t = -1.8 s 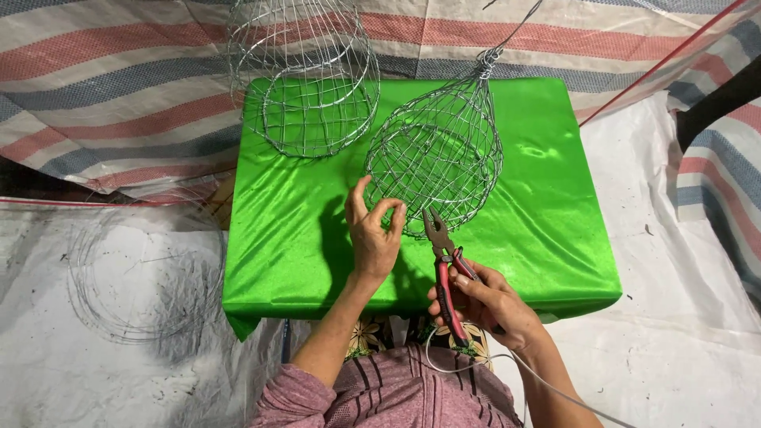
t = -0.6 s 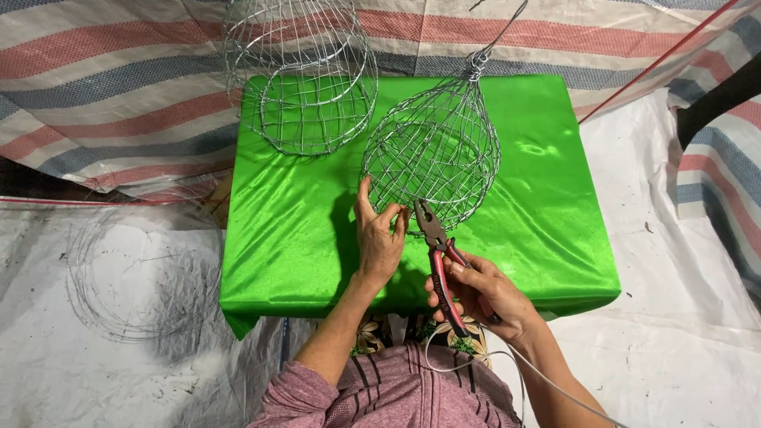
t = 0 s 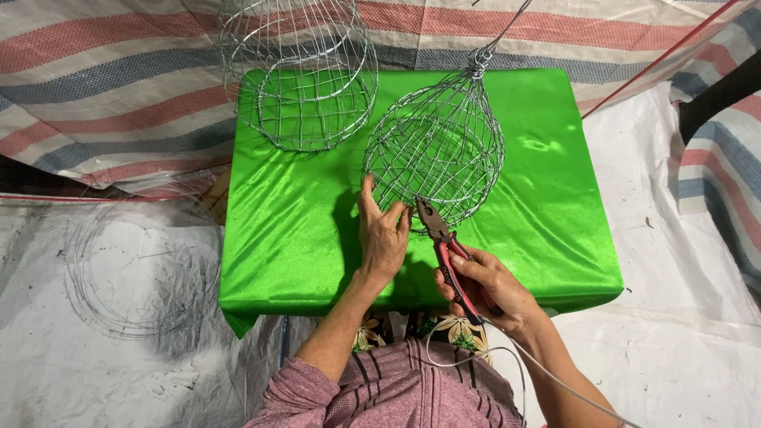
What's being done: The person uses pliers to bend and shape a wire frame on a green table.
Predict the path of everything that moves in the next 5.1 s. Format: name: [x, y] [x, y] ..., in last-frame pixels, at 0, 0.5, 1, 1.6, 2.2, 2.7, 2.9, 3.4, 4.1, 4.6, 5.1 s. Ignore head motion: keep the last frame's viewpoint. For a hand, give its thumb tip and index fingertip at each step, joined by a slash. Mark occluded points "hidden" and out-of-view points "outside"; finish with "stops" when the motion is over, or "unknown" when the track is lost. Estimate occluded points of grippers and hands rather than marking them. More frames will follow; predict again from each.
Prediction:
red and black pliers: [446, 244] [463, 259] [484, 262] [514, 249] [525, 253] [499, 255] [487, 254] [475, 246] [473, 244] [487, 250] [472, 230]
left hand: [407, 210]/[404, 213] [405, 205]/[401, 207] [432, 157]/[405, 137] [429, 139]/[406, 149] [401, 104]/[401, 123] [395, 109]/[396, 120] [405, 169]/[403, 176] [436, 219]/[443, 208] [435, 221]/[440, 208] [432, 207]/[429, 192] [433, 184]/[426, 176]
right hand: [452, 260]/[441, 258] [476, 282]/[466, 280] [495, 281]/[483, 280] [514, 265]/[506, 264] [525, 270]/[521, 273] [503, 271]/[497, 273] [495, 271]/[486, 272] [485, 263]/[474, 262] [478, 262]/[469, 261] [498, 271]/[489, 269] [487, 251]/[475, 249]

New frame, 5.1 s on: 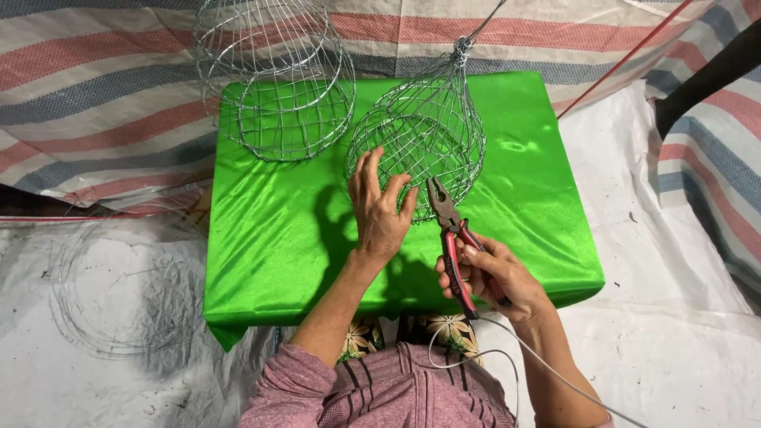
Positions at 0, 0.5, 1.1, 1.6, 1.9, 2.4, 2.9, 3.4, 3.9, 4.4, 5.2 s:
teardrop wire basket with hook: [420, 144] [417, 146] [417, 146] [415, 146] [416, 146] [415, 145] [415, 146] [440, 143] [434, 149] [429, 148] [428, 146]
red and black pliers: [453, 229] [452, 221] [448, 218] [444, 220] [439, 217] [435, 211] [471, 240] [497, 255] [470, 252] [451, 242] [442, 235]
left hand: [415, 186]/[407, 178] [415, 185]/[404, 187] [417, 184]/[404, 190] [414, 183]/[407, 189] [406, 181]/[403, 188] [406, 182]/[402, 189] [409, 171]/[406, 186] [410, 146]/[401, 168] [394, 158]/[391, 162] [416, 202]/[403, 197] [422, 205]/[402, 209]
right hand: [468, 249]/[456, 248] [469, 238]/[451, 236] [461, 234]/[444, 235] [460, 241]/[446, 241] [455, 236]/[440, 236] [444, 232]/[431, 230] [479, 264]/[469, 258] [500, 274]/[493, 273] [477, 273]/[471, 275] [460, 261]/[451, 260] [450, 250]/[439, 253]

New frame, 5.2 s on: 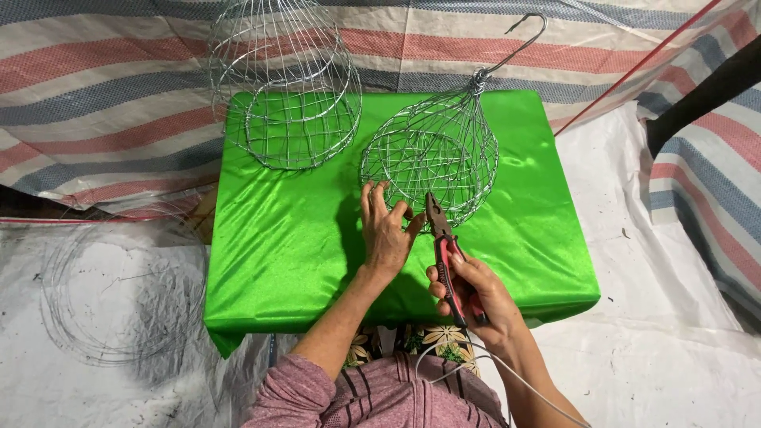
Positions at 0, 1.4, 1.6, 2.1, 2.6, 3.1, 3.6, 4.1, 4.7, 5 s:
red and black pliers: [446, 243] [505, 240] [509, 232] [511, 227] [513, 227] [498, 238] [461, 256] [446, 249] [443, 243] [445, 241]
left hand: [426, 214]/[405, 218] [416, 181]/[397, 169] [422, 159]/[403, 150] [415, 128]/[405, 151] [405, 101]/[407, 123] [411, 145]/[397, 142] [438, 219]/[401, 163] [435, 214]/[399, 162] stops
right hand: [454, 258]/[442, 260] [506, 258]/[500, 253] [507, 248]/[504, 245] [504, 243]/[503, 238] [505, 241]/[503, 236] [495, 258]/[492, 257] [465, 279]/[460, 282] [449, 268]/[443, 272] [447, 260]/[437, 262] [451, 259]/[447, 267]

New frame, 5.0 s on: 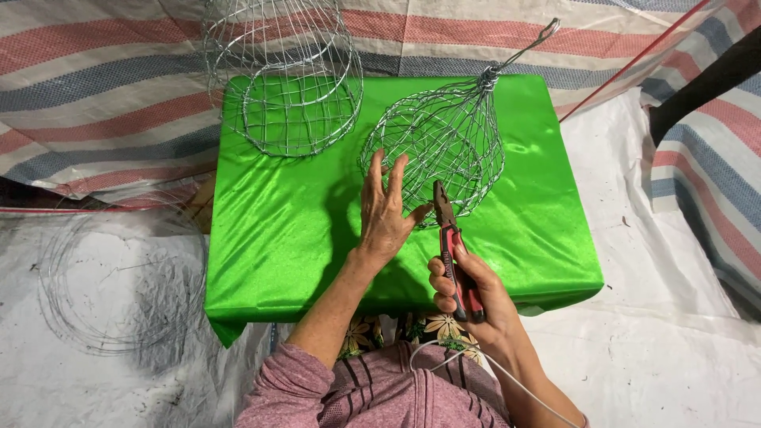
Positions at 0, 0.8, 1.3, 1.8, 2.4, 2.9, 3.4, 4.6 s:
red and black pliers: [449, 232] [463, 221] [459, 217] [456, 216] [475, 224] [474, 212] [477, 219] [494, 216]
left hand: [435, 205]/[407, 154] [450, 192]/[410, 151] [449, 187]/[411, 158] stops
right hand: [456, 250]/[451, 258] [470, 243]/[461, 244] [464, 236]/[452, 237] [453, 236]/[448, 237] [477, 244]/[472, 246] [476, 233]/[471, 236] [487, 239]/[473, 238] [494, 239]/[488, 239]

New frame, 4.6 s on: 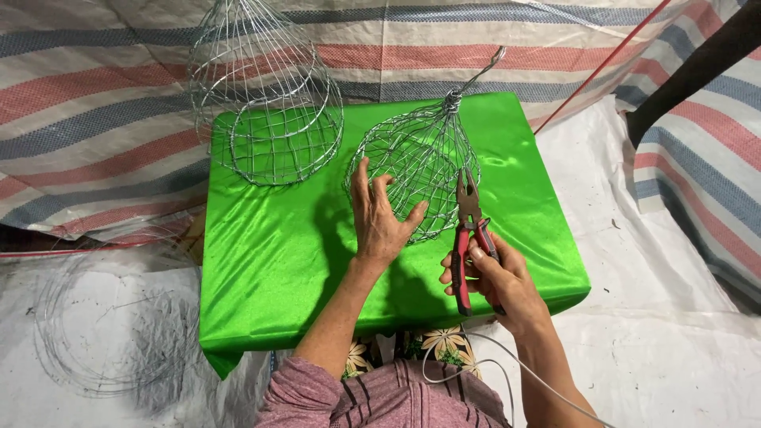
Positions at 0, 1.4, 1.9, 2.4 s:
red and black pliers: [472, 227] [439, 230] [439, 222] [500, 232]
left hand: [427, 202]/[392, 180] [414, 195]/[389, 183] [414, 193]/[390, 183] [391, 182]/[384, 190]
right hand: [474, 249]/[469, 250] [450, 253]/[440, 252] [444, 244]/[437, 243] [499, 259]/[493, 251]

